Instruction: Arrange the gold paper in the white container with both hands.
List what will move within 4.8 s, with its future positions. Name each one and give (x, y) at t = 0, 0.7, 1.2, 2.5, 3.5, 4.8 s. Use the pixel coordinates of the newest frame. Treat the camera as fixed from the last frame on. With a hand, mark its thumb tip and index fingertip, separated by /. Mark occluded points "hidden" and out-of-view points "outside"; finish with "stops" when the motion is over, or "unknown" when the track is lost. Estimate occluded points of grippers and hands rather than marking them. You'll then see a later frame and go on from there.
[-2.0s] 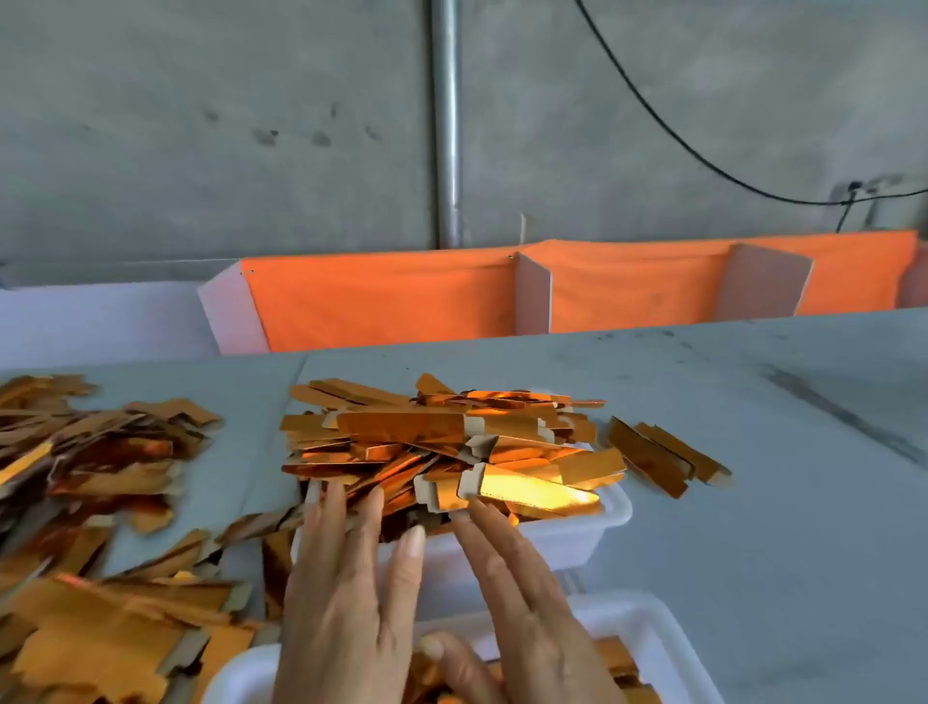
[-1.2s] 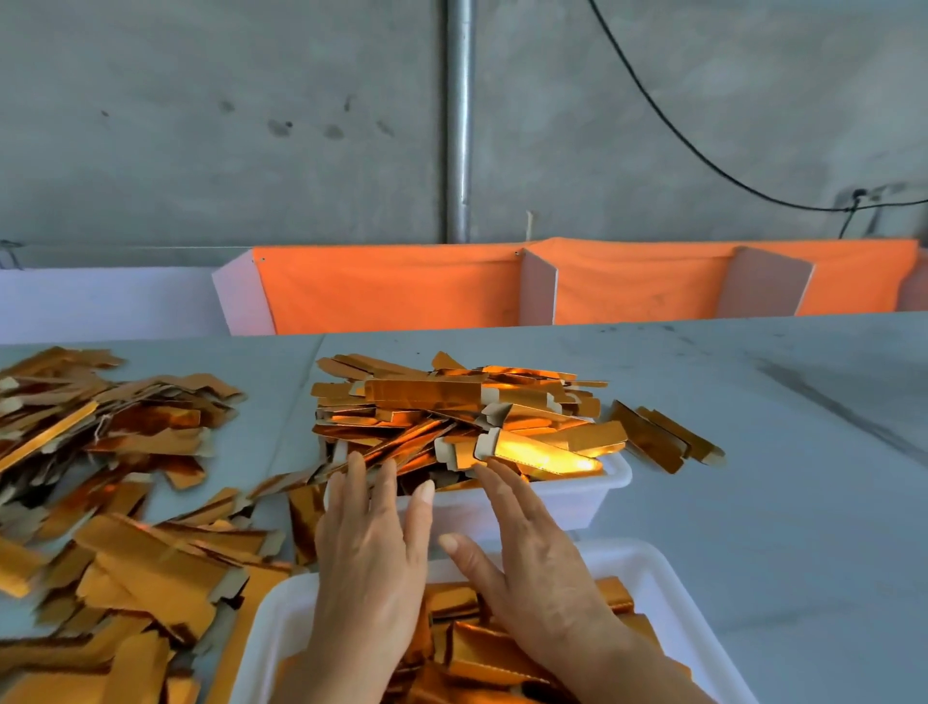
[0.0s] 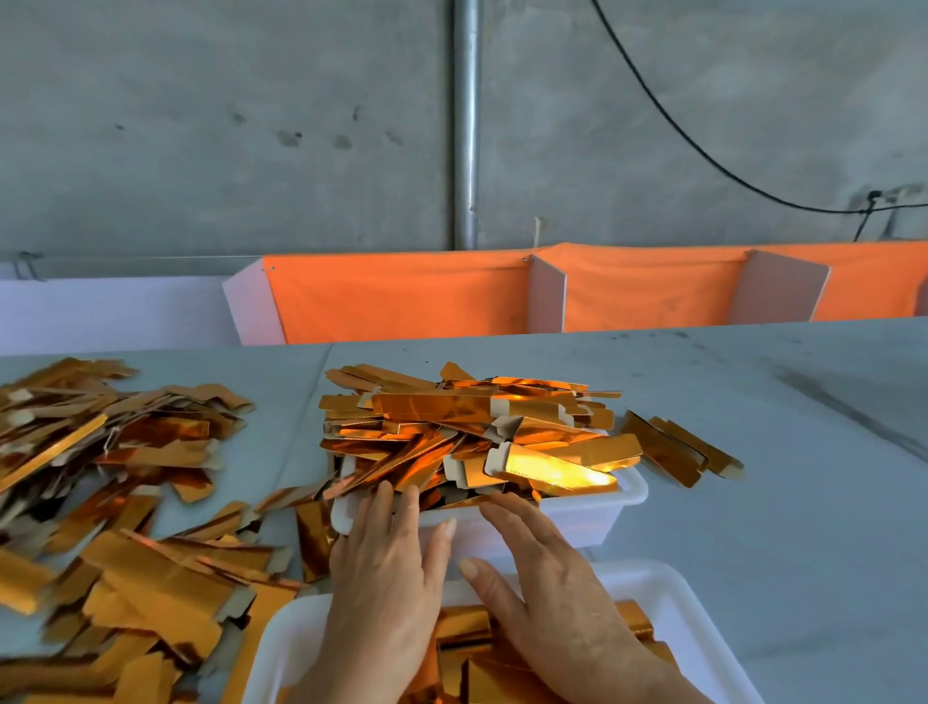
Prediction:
gold paper box blank: hidden hidden hidden (384, 478) (388, 467) (411, 456)
left hand: (446, 513)/(412, 465) (443, 511)/(409, 465) (446, 511)/(410, 470) (427, 502)/(405, 461) (416, 499)/(405, 462) (405, 461)/(405, 442)
right hand: (458, 550)/(472, 484) (462, 550)/(472, 487) (461, 554)/(474, 496) (460, 520)/(472, 483) (463, 512)/(467, 476) (470, 505)/(466, 475)

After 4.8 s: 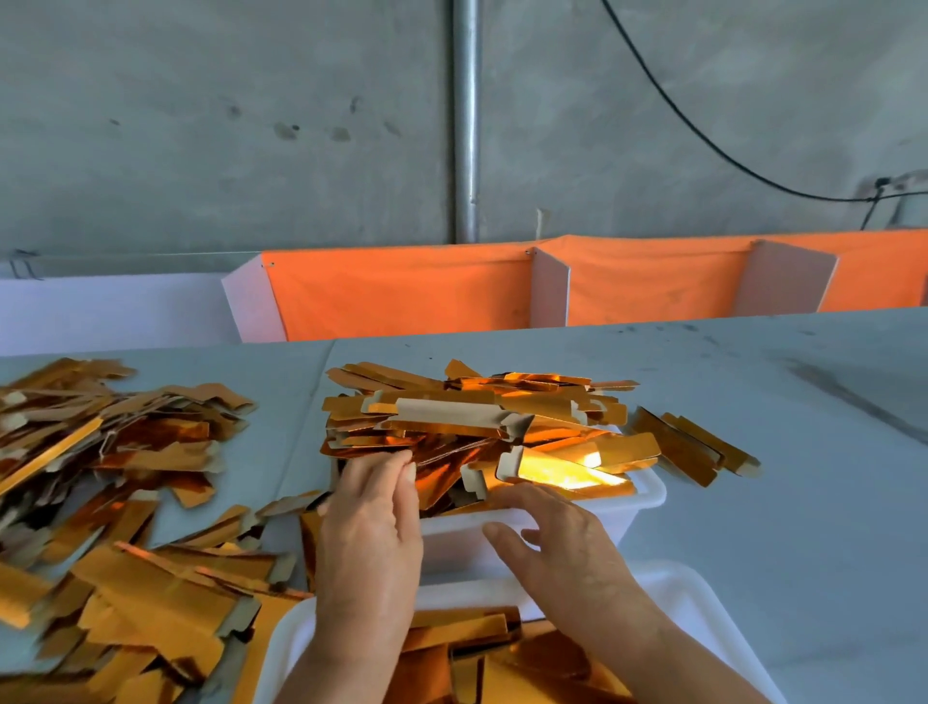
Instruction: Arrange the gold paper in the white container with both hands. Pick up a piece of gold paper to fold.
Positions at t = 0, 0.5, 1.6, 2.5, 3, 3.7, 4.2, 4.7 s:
gold paper box blank: (420, 460) (477, 449) (495, 489) (486, 498) (492, 507) (498, 507) (505, 510) (508, 512)
left hand: (414, 466)/(414, 446) (428, 477)/(443, 458) (504, 513)/(480, 465) (488, 504)/(485, 482) (500, 516)/(508, 473) (515, 529)/(519, 467) (519, 521)/(519, 470) (501, 610)/(514, 515)
right hand: (483, 511)/(478, 479) (558, 435)/(539, 410) (511, 498)/(503, 463) (509, 490)/(501, 471) (511, 495)/(504, 486) (509, 491)/(504, 495) (510, 488)/(503, 494) (521, 467)/(505, 499)

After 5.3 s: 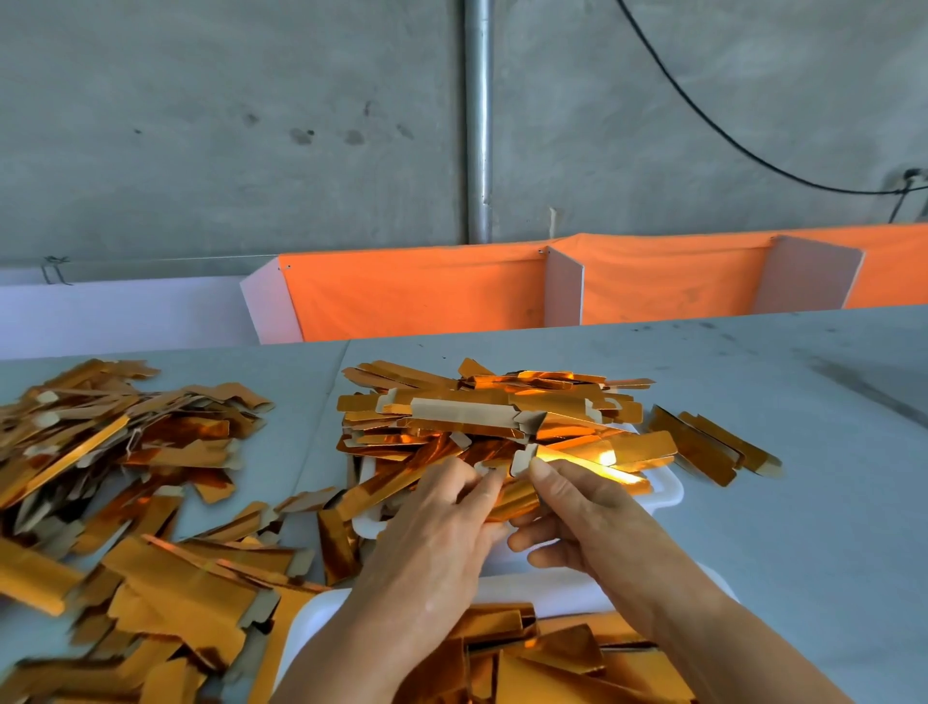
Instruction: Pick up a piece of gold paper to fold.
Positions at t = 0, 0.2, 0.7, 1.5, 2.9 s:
left hand: (514, 510)/(515, 439) (512, 502)/(513, 430) (503, 504)/(509, 466) (501, 510)/(507, 474) (488, 507)/(497, 451)
right hand: (536, 460)/(501, 482) (524, 476)/(499, 474) (542, 461)/(505, 476) (534, 472)/(505, 485) (513, 502)/(501, 481)

